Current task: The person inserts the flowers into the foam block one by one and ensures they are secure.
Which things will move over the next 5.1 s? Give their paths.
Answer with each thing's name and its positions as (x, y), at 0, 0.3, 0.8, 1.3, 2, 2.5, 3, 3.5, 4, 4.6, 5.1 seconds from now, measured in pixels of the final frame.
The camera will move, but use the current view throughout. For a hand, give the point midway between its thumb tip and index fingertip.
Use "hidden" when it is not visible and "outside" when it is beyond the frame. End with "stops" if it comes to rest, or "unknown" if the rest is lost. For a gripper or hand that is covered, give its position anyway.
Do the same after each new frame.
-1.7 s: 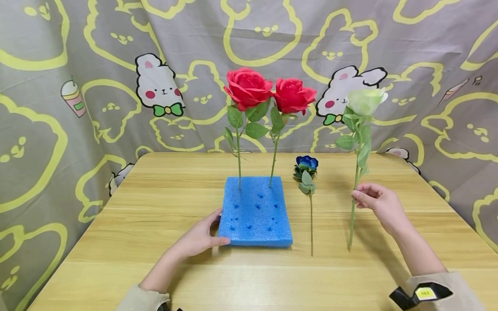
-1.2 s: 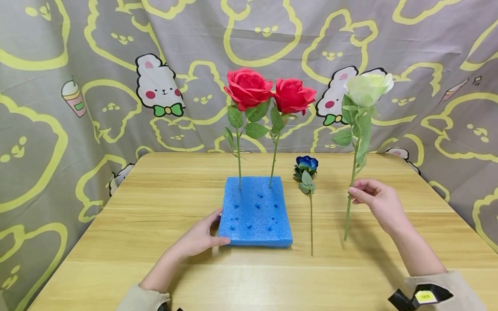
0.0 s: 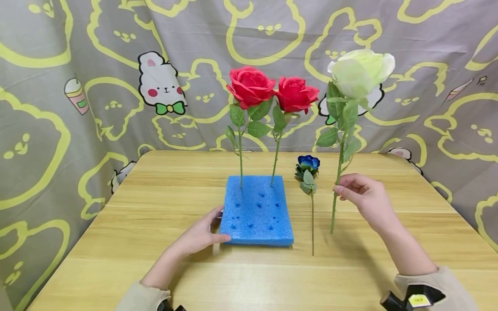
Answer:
pale green-white rose: (345, 128) (335, 126) (308, 123) (278, 128) (262, 137) (254, 139) (243, 146) stops
right hand: (338, 188) (329, 189) (300, 188) (267, 189) (245, 189) (243, 189) (237, 197) (236, 199) (237, 201) (245, 198) (280, 186)

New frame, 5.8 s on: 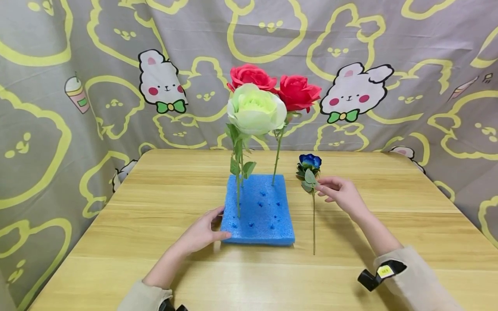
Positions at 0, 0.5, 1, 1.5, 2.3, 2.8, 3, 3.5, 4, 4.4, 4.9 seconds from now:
blue rose: (312, 184) (312, 184) (312, 184) (311, 185) (312, 184) (325, 174) (331, 169) (349, 153) (356, 141) (337, 141) (312, 150)
right hand: (319, 184) (320, 196) (314, 196) (313, 200) (318, 203) (326, 197) (330, 192) (336, 182) (334, 173) (318, 174) (300, 179)

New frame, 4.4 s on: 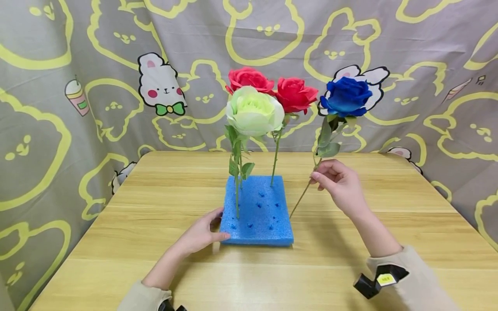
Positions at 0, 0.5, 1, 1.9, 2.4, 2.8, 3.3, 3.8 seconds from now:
blue rose: (328, 140) (307, 148) (305, 151) (303, 153) (294, 162) (291, 165) (285, 166) (287, 166)
right hand: (316, 174) (298, 179) (296, 182) (296, 186) (291, 193) (289, 196) stops

